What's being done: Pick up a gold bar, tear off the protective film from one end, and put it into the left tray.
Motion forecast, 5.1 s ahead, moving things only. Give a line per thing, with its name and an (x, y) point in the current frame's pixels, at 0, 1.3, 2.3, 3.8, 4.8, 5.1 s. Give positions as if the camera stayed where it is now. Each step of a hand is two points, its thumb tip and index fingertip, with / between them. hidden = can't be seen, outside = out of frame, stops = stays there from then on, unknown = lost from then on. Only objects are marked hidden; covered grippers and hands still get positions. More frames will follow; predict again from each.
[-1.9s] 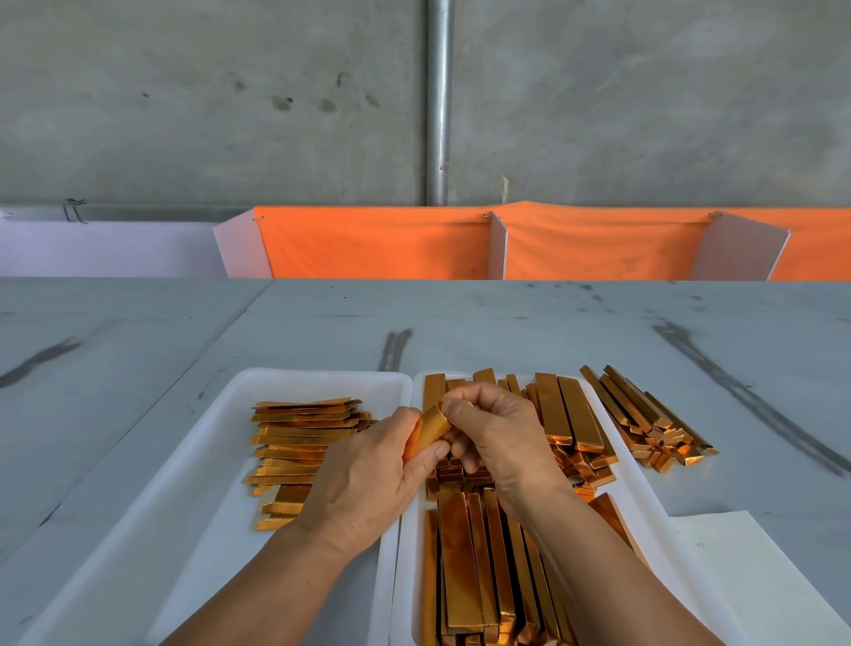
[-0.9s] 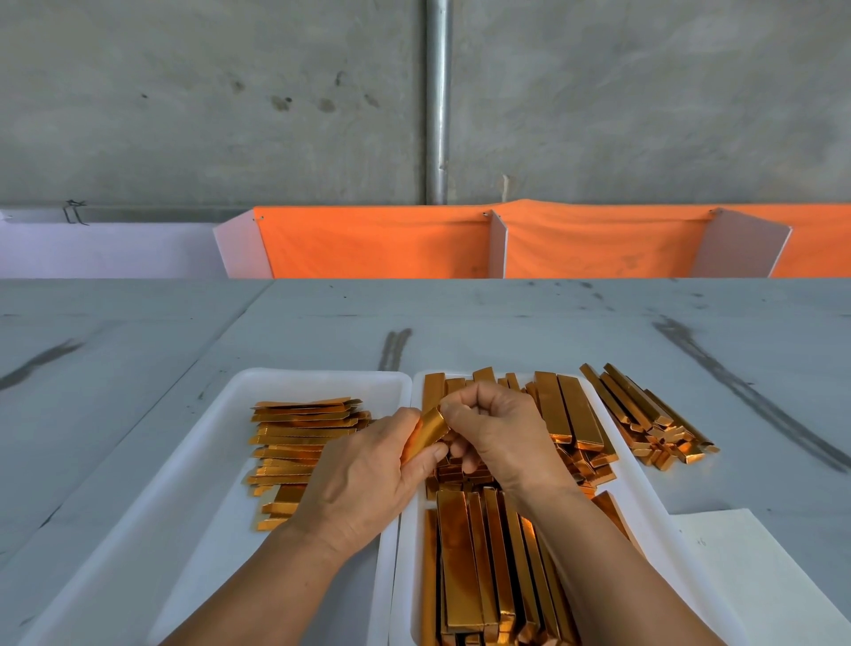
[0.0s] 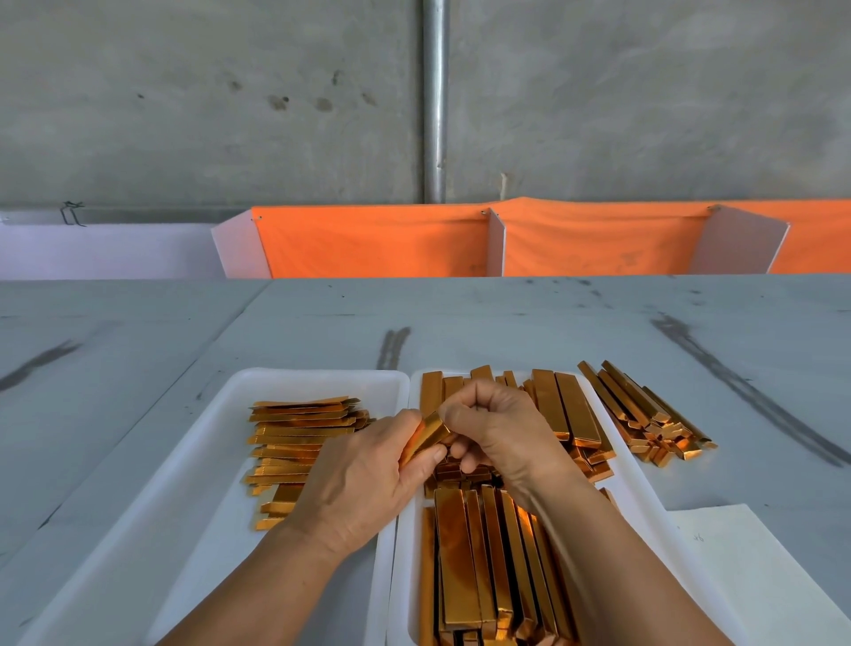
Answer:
slim gold foil box: (420, 440) (418, 439) (402, 427) (420, 436) (450, 522) (442, 544)
left hand: (445, 448)/(427, 424) (449, 444)/(426, 430) (429, 431)/(411, 412) (413, 417)/(427, 401) (303, 372)/(313, 368) (252, 359)/(247, 342)
right hand: (437, 412)/(438, 417) (435, 398)/(438, 418) (419, 409)/(414, 398) (453, 383)/(437, 378) (437, 446)/(427, 450) (432, 464)/(430, 475)

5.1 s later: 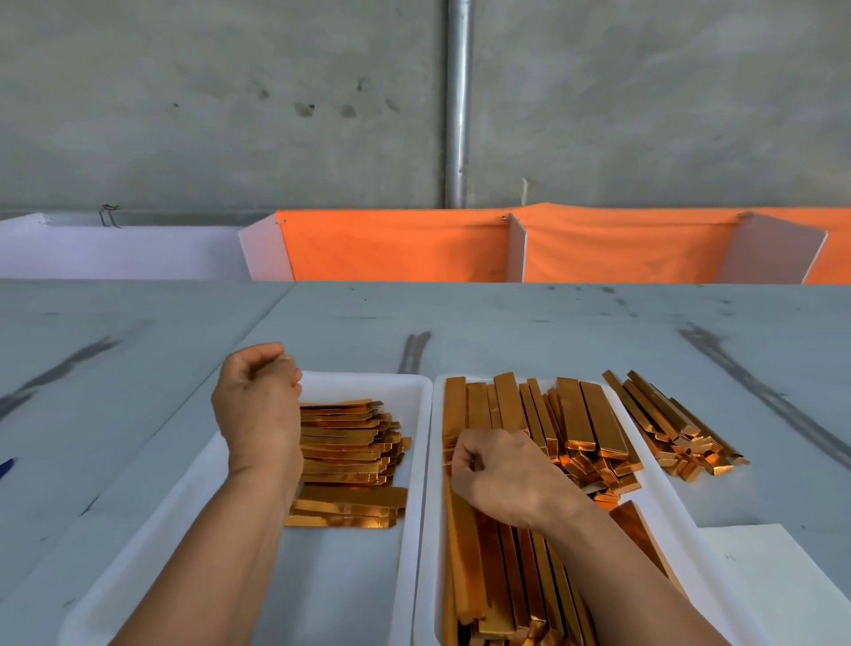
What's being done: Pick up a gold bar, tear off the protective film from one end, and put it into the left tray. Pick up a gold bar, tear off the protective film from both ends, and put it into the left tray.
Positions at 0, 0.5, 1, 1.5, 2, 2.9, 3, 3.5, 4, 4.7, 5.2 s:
slim gold foil box: (348, 497) (367, 500) (373, 493) (376, 505) (354, 522) (431, 425) (433, 421) (440, 405) (441, 415) (436, 406) (440, 414)
left hand: (283, 360)/(280, 343) (362, 514)/(370, 480) (379, 506)/(385, 474) (381, 532)/(388, 478) (368, 476)/(385, 475) (458, 453)/(435, 413) (453, 443)/(434, 412) (467, 420)/(433, 403) (456, 430)/(441, 418) (457, 422)/(427, 405) (463, 430)/(435, 407)
right hand: (456, 469)/(453, 479) (454, 458)/(453, 472) (451, 456)/(450, 472) (450, 455)/(450, 471) (452, 453)/(450, 468) (467, 397)/(464, 423) (468, 396)/(463, 422) (488, 383)/(469, 416) (483, 388)/(464, 414) (472, 405)/(465, 391) (455, 417)/(459, 411)

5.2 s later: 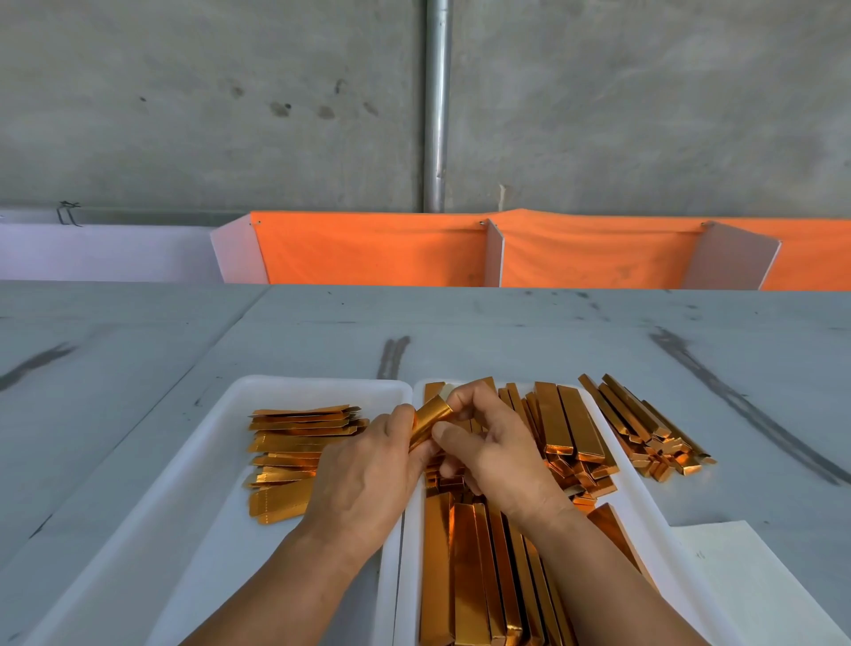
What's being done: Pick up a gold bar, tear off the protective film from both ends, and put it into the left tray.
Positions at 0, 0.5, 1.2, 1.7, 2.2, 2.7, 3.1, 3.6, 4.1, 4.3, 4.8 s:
left hand: (444, 437)/(415, 414) (448, 435)/(422, 415) (452, 443)/(431, 414) (449, 442)/(429, 410) (445, 436)/(422, 411) (443, 438)/(418, 416) (449, 444)/(430, 417) stops
right hand: (436, 424)/(440, 418) (461, 392)/(448, 409) (459, 406)/(454, 398) (465, 411)/(446, 406) (452, 403)/(443, 393) (475, 387)/(460, 370) (466, 389)/(451, 411) (454, 398)/(452, 408) (462, 394)/(457, 410) (461, 396)/(458, 410) (461, 399)/(451, 409)

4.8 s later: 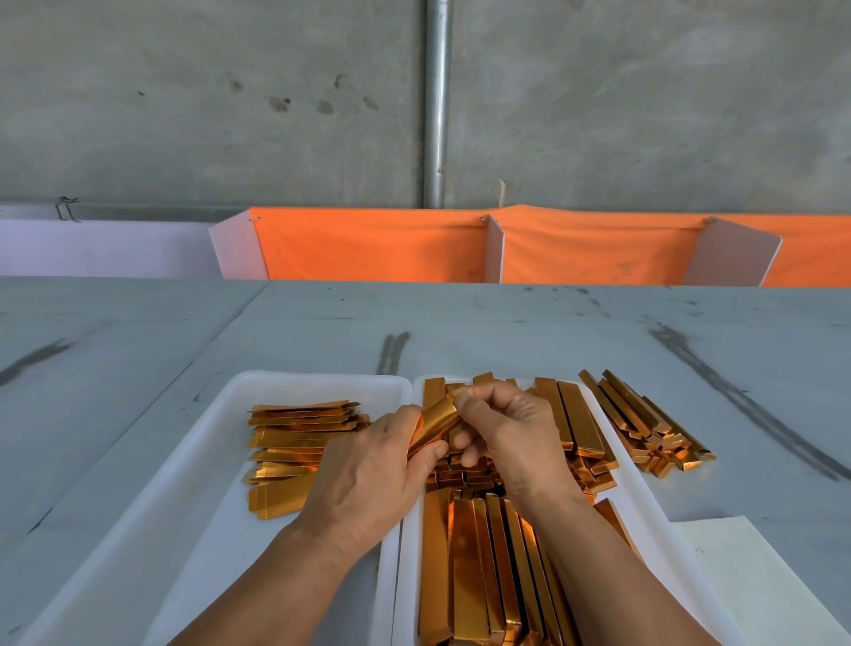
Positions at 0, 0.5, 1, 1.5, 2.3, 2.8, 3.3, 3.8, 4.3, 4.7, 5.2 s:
slim gold foil box: (429, 425) (423, 423) (422, 421) (425, 422) (426, 426) (428, 427) (423, 398) (395, 398) (396, 402) (412, 417) (429, 430)
left hand: (448, 441)/(427, 412) (443, 441)/(426, 406) (440, 433)/(420, 410) (444, 435)/(424, 409) (446, 434)/(425, 405) (447, 438)/(425, 410) (428, 417)/(409, 367) (412, 395)/(403, 375) (419, 411)/(391, 414) (437, 427)/(403, 420) (455, 442)/(420, 427)
right hand: (460, 394)/(450, 404) (457, 406)/(442, 394) (452, 406)/(439, 391) (455, 398)/(445, 400) (447, 401)/(447, 408) (449, 401)/(444, 401) (481, 382)/(473, 387) (441, 408)/(433, 419) (444, 401)/(439, 395) (439, 410)/(427, 397) (447, 394)/(452, 432)

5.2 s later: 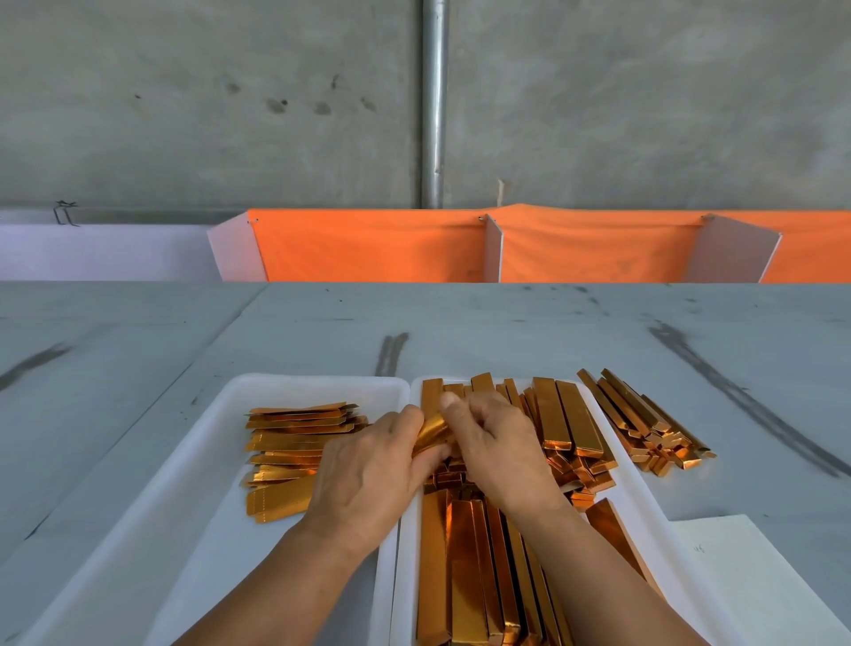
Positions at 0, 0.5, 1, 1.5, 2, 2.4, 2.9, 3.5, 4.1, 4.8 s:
slim gold foil box: (427, 432) (421, 432) (416, 427) (413, 420) (423, 424) (424, 427) (428, 431) (430, 432) (427, 432) (412, 424)
left hand: (453, 443)/(418, 428) (449, 447)/(417, 428) (445, 444)/(412, 429) (437, 437)/(408, 424) (448, 444)/(414, 433) (452, 450)/(419, 433) (456, 456)/(421, 437) (457, 459)/(423, 434) (455, 457)/(421, 434) (436, 442)/(405, 429)
right hand: (444, 395)/(450, 434) (443, 406)/(434, 401) (442, 398)/(424, 406) (433, 406)/(419, 389) (474, 387)/(451, 381) (447, 391)/(436, 415) (442, 403)/(443, 411) (449, 399)/(449, 414) (445, 400)/(442, 414) (434, 415)/(422, 390)

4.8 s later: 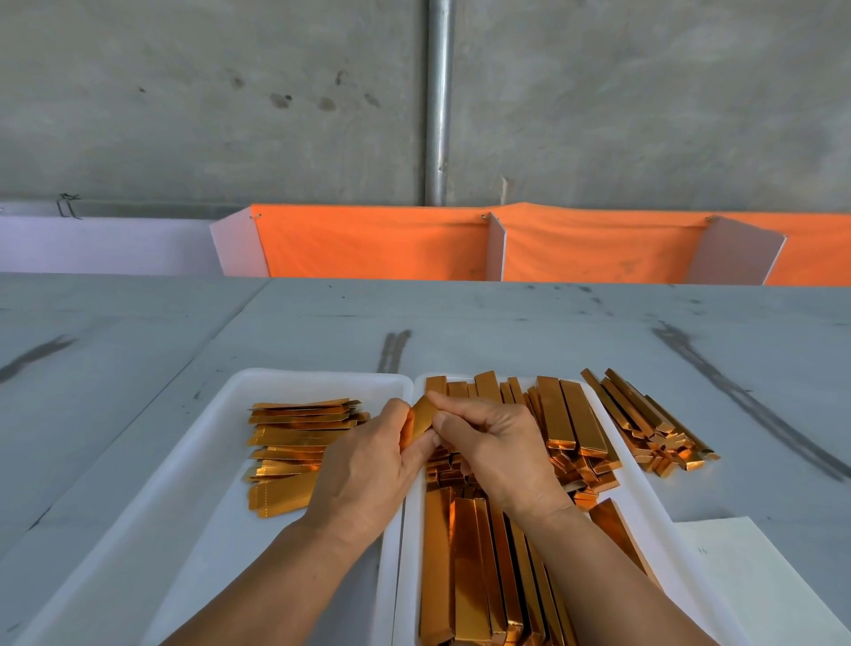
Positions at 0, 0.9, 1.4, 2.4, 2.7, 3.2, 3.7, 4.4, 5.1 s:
slim gold foil box: (416, 421) (464, 473) (473, 551) (492, 553) stops
stack of flat gold box blanks: (299, 448) (299, 448) (334, 453) (332, 484) (321, 522) (287, 486) stops
slim gold foil box: hidden hidden hidden hidden hidden (343, 383) (426, 410) (424, 411) (408, 404)
left hand: (440, 440)/(409, 426) (401, 376)/(389, 371) (304, 404)/(304, 372) (332, 452)/(327, 443) (344, 469)/(314, 462) (361, 394)/(351, 374) (439, 434)/(433, 386) (450, 433)/(416, 386) (432, 421)/(404, 413)
right hand: (438, 412)/(426, 388) (468, 401)/(445, 408) (457, 452)/(476, 483) (448, 437)/(446, 464) (449, 440)/(444, 467) (450, 428)/(438, 451) (462, 377)/(447, 415) (463, 383)/(457, 391) (453, 394)/(452, 382)

